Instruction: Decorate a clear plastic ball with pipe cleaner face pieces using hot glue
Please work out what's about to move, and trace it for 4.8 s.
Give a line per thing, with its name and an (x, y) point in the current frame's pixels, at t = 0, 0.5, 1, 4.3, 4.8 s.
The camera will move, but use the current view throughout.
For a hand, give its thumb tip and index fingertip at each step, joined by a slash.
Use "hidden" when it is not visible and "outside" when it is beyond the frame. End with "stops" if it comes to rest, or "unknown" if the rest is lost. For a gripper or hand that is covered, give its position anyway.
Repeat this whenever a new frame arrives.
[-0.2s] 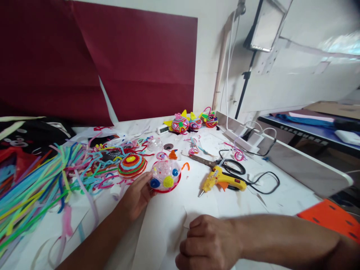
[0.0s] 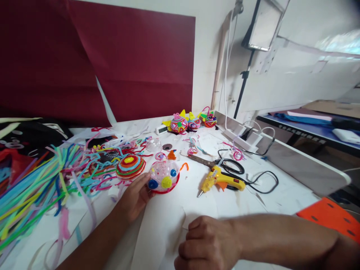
left hand: (153, 175)/(151, 176) (149, 175)/(150, 175) (149, 176)/(150, 177) (153, 176)/(154, 180) (152, 175)/(152, 186)
right hand: outside/(179, 266) outside/(179, 269) outside/(182, 260) (141, 136)/(141, 133) unknown

